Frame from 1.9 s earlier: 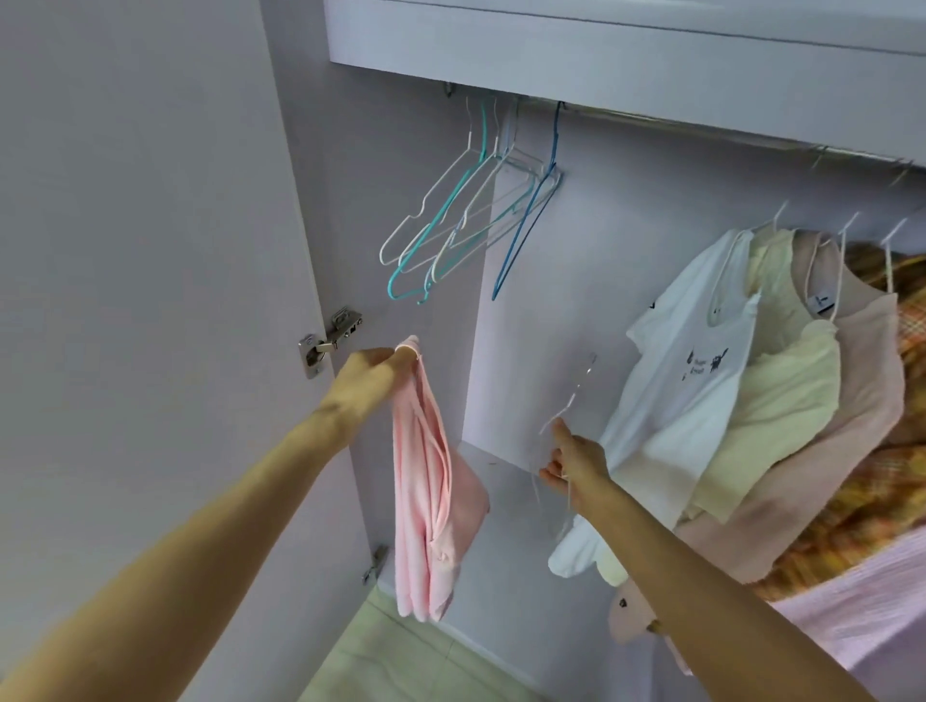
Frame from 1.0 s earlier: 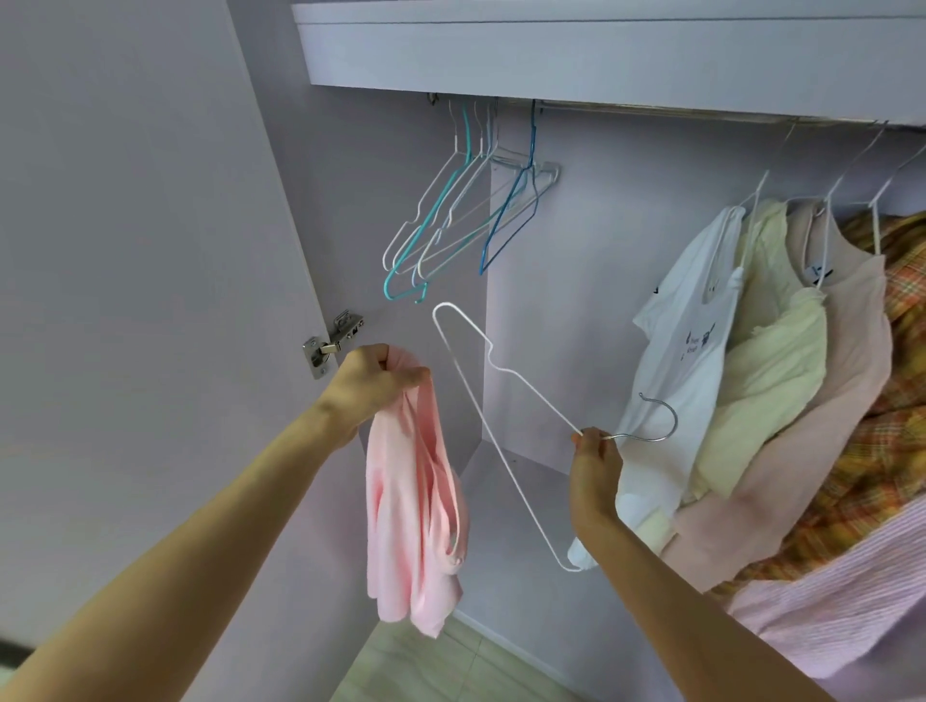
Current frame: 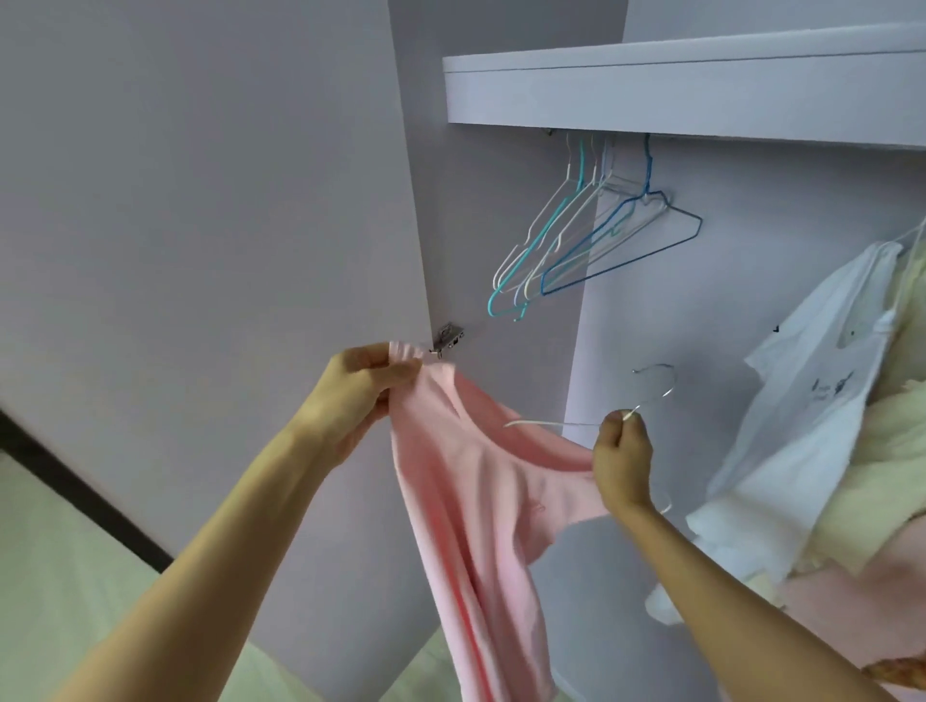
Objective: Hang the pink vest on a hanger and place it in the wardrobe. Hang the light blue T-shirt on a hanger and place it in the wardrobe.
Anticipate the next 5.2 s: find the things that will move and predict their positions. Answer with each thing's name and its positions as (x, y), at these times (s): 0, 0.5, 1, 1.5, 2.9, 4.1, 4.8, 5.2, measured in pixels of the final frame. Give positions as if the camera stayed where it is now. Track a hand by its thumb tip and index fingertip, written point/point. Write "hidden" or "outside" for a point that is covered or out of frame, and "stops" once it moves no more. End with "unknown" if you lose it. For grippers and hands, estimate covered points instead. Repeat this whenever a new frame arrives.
pink vest: (485, 514) (463, 514) (512, 515) (528, 517) (537, 506) (658, 436) (718, 428) (718, 428)
white wire hanger: (586, 441) (561, 409) (553, 410) (538, 387) (576, 375) (793, 274) (811, 257) hidden
left hand: (417, 367)/(434, 366) (405, 376)/(407, 394) (430, 417)/(433, 400) (443, 389)/(449, 400) (481, 348)/(491, 352) (689, 225)/(737, 108) (549, 375)/(554, 323) (281, 678)/(283, 634)
right hand: (617, 421)/(605, 432) (592, 374)/(584, 390) (574, 367)/(571, 386) (665, 369)/(666, 359) (707, 434)/(697, 433) (797, 328)/(810, 320) (657, 423)/(649, 401) (409, 634)/(394, 631)

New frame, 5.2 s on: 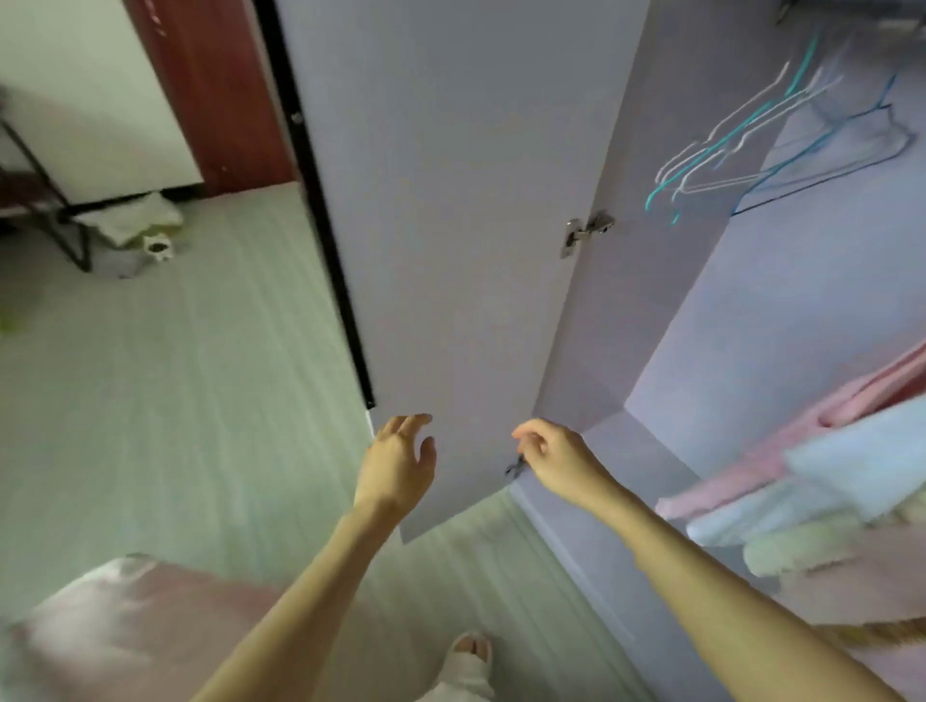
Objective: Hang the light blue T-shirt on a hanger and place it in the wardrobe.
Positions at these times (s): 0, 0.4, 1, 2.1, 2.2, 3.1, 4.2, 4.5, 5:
light blue T-shirt: hidden outside outside outside outside outside (532, 508) (633, 510) (628, 411)
left hand: (426, 438)/(426, 413) outside outside outside outside outside (512, 505)/(507, 484) (614, 479)/(600, 472) (591, 383)/(574, 380)
right hand: (529, 440)/(513, 437) outside outside outside outside (127, 513)/(90, 544) (577, 451)/(540, 463) (678, 439)/(639, 435) (785, 433)/(761, 419)

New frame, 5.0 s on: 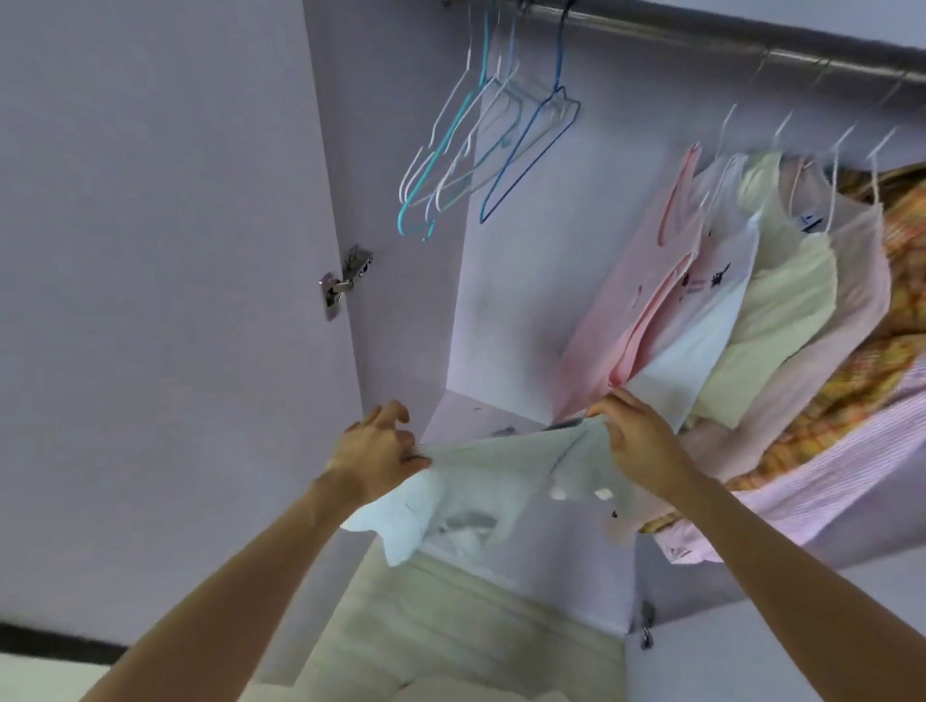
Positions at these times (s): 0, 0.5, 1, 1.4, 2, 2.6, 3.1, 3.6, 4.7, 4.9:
light blue T-shirt: (485, 485) (492, 420) (381, 331) (391, 342) (466, 396) (438, 442) (468, 438) (468, 450) (439, 433) (447, 439)
dark blue hanger: (535, 145) (535, 145) (535, 145) (539, 130) (593, 343) (538, 371) (486, 392) (572, 355) (474, 358) (502, 358)
left hand: (430, 452)/(410, 451) (402, 349)/(414, 349) (406, 220)/(377, 229) (411, 231)/(407, 249) (478, 325)/(501, 319) (467, 359)/(489, 348) (486, 367)/(495, 351) (357, 400)/(368, 398) (392, 294)/(411, 304) (328, 344)/(336, 348)
right hand: (614, 429)/(591, 421) (587, 362)/(576, 349) (510, 175)/(502, 189) (521, 170)/(512, 150) (575, 323)/(582, 317) (570, 355)/(575, 364) (524, 345)/(547, 364) (605, 324)/(604, 344) (519, 350)/(508, 342) (544, 329)/(534, 330)

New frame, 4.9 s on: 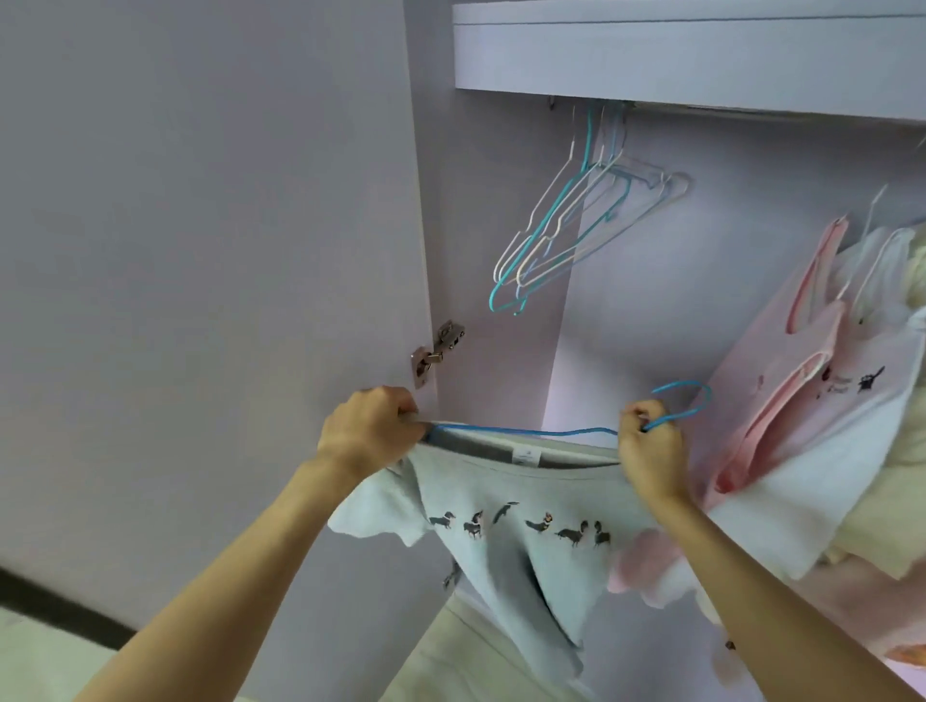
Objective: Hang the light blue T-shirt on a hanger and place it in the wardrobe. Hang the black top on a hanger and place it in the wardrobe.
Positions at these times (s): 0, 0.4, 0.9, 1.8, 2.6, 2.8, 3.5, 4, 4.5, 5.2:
light blue T-shirt: (514, 528) (508, 512) (526, 523) (535, 527) (671, 402) (693, 363) (727, 394) (732, 381) (710, 383) (697, 565)
dark blue hanger: (586, 441) (563, 447) (576, 435) (544, 429) (760, 241) (805, 200) (803, 238) (811, 223) (803, 225) hidden
left hand: (409, 418)/(415, 422) (459, 418)/(456, 414) (455, 416)/(461, 421) (466, 425)/(473, 433) (650, 241)/(681, 153) (693, 197)/(765, 69) (687, 196)/(762, 57) (697, 192)/(756, 65) (640, 312)/(680, 230) outside
right hand: (634, 419)/(622, 419) (559, 412)/(592, 442) (577, 400)/(612, 431) (700, 492)/(703, 494) (803, 357)/(808, 368) (828, 300)/(825, 317) (807, 321)/(821, 321) (816, 298)/(804, 294) (746, 409)/(746, 370) outside

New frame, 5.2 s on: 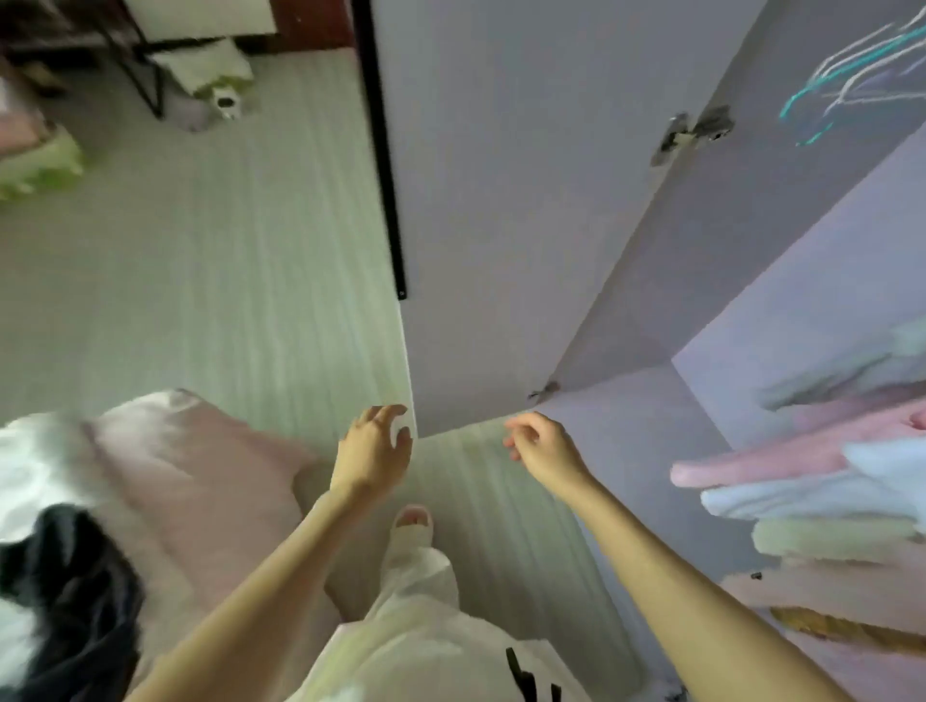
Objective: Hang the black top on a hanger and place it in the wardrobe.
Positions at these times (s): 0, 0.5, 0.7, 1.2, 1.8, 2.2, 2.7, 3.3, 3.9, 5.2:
black top: (72, 601) (72, 601) (72, 601) (95, 630) (205, 525) (318, 492) (303, 513) (357, 503) (447, 468) (685, 286)
left hand: (401, 429)/(401, 405) outside outside/(6, 666) (46, 688)/outside (54, 562)/(24, 540) (234, 474)/(241, 457) (309, 453)/(327, 450) (302, 476)/(295, 411) (412, 369)/(426, 358) (685, 120)/(677, 122)
right hand: (519, 438)/(502, 435) (180, 592)/(171, 607) (147, 616)/(138, 632) (91, 661)/(118, 656) (170, 519)/(160, 522) (266, 435)/(235, 445) (371, 436)/(362, 461) (334, 444)/(322, 443) (510, 438)/(497, 395) (846, 246)/(814, 225)

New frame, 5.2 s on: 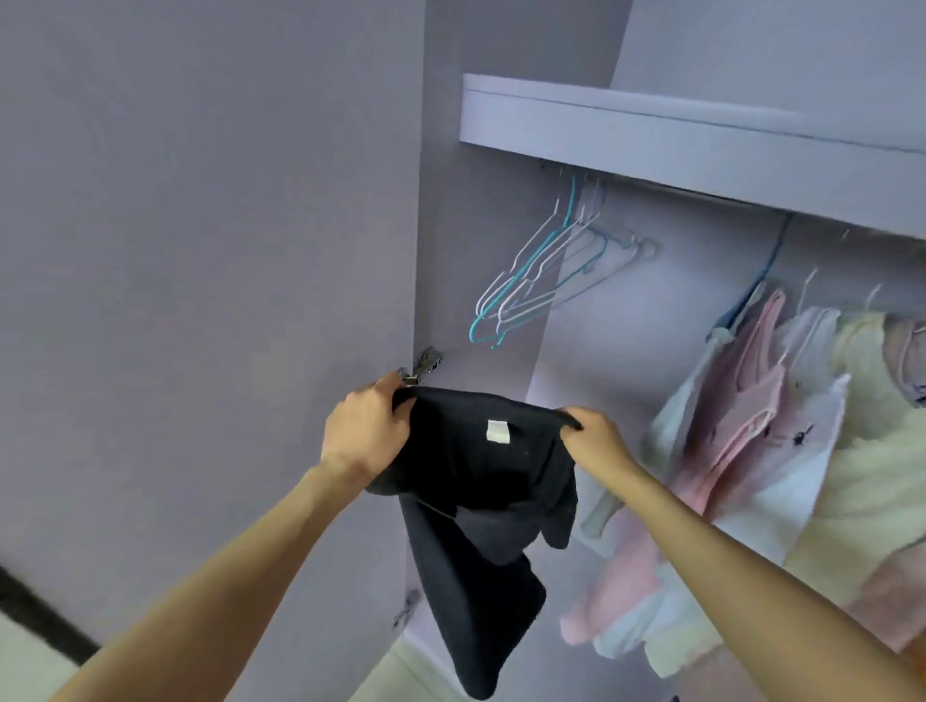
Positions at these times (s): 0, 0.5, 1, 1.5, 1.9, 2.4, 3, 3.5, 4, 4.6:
black top: (477, 507) (410, 426) (441, 419) (445, 504) (463, 625) (427, 586) (423, 524) (453, 549) (408, 528) (465, 515)
white notched hanger: (557, 268) (554, 261) (587, 266) (624, 395) (612, 537) (536, 506) (483, 480) (520, 458) (509, 449) (548, 464)
left hand: (403, 391)/(398, 389) (422, 362)/(421, 345) (440, 339)/(437, 331) (442, 403)/(450, 392) (444, 480)/(448, 474) (431, 458)/(432, 451) (430, 411)/(440, 413) (388, 444)/(405, 445) (455, 390)/(474, 395) (377, 418)/(395, 405)
right hand: (567, 433)/(539, 422) (519, 276)/(522, 294) (552, 298)/(550, 299) (561, 500)/(560, 487) (589, 556)/(584, 603) (632, 516)/(596, 532) (558, 463)/(538, 489) (616, 445)/(584, 468) (551, 458)/(536, 478) (568, 422)/(558, 443)

